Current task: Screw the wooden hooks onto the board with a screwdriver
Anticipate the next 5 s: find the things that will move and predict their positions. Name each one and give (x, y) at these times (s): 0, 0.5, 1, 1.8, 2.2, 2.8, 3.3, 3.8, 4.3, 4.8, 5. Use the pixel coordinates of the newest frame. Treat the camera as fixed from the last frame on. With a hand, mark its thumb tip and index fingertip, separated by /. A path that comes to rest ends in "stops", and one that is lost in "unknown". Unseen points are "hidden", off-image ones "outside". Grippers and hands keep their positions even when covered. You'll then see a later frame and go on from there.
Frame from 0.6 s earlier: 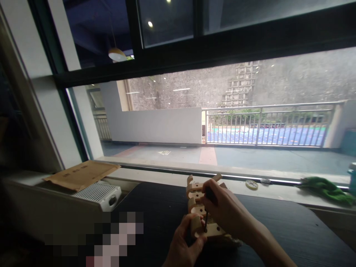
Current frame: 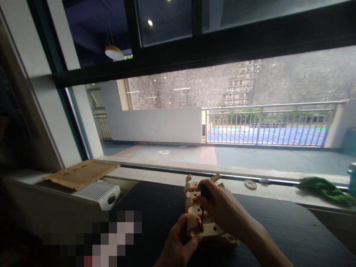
right hand: (201, 198)/(198, 193) (201, 195)/(199, 195) (204, 196)/(202, 198) (204, 191)/(207, 196) (205, 194)/(211, 200) (201, 195)/(207, 200) (202, 198)/(208, 204) (205, 202)/(208, 207) (203, 197)/(205, 199) (204, 195)/(206, 196) (207, 198)/(205, 199)

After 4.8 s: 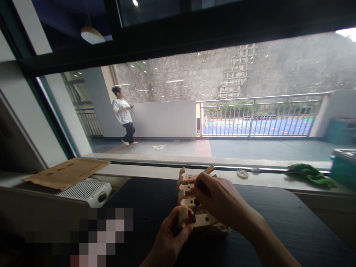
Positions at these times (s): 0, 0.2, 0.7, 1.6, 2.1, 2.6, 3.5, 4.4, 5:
right hand: (196, 187)/(197, 189) (199, 191)/(196, 192) (197, 190)/(197, 193) (196, 187)/(203, 194) (198, 189)/(202, 196) (197, 191)/(197, 193) (194, 190)/(198, 197) (194, 189)/(201, 196) (193, 188)/(201, 194)

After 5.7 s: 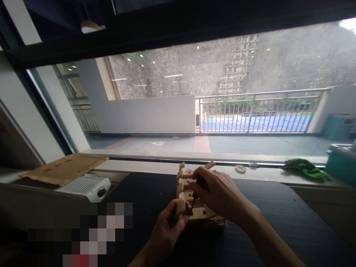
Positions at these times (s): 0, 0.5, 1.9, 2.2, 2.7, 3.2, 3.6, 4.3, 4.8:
right hand: (193, 181)/(196, 183) (195, 178)/(200, 185) (193, 184)/(195, 187) (189, 191)/(196, 196) (190, 193)/(194, 194) (188, 191)/(195, 195) (189, 192)/(192, 194) (192, 186)/(192, 188) (193, 183)/(194, 184)

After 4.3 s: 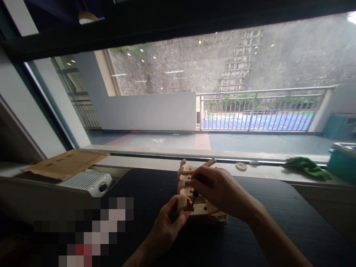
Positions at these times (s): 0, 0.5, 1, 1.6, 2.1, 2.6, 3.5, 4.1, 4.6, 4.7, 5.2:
right hand: (193, 182)/(194, 184) (194, 179)/(195, 180) (194, 177)/(198, 184) (192, 182)/(195, 188) (193, 182)/(192, 183) (192, 180)/(192, 179) (191, 180)/(196, 177) (193, 178)/(199, 180) stops

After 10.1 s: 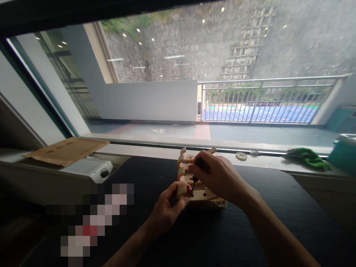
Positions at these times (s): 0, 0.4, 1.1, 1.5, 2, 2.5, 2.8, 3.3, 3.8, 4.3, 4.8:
black-handled screwdriver: (196, 176) (196, 175) (197, 177) (195, 182) (190, 181) (188, 183) (191, 180) stops
left hand: (189, 197)/(190, 190) (189, 197)/(190, 191) (189, 199)/(190, 193) (189, 201)/(190, 195) (191, 205)/(190, 195) (191, 202)/(191, 192) (190, 201)/(190, 193) stops
right hand: (192, 166)/(197, 168) (192, 166)/(197, 170) (193, 166)/(198, 170) (192, 173)/(198, 178) (191, 182)/(196, 185) (192, 186)/(197, 190) (194, 185)/(197, 185) (189, 181)/(195, 182) (187, 180)/(190, 180) (185, 175)/(191, 175) (184, 174)/(190, 175)

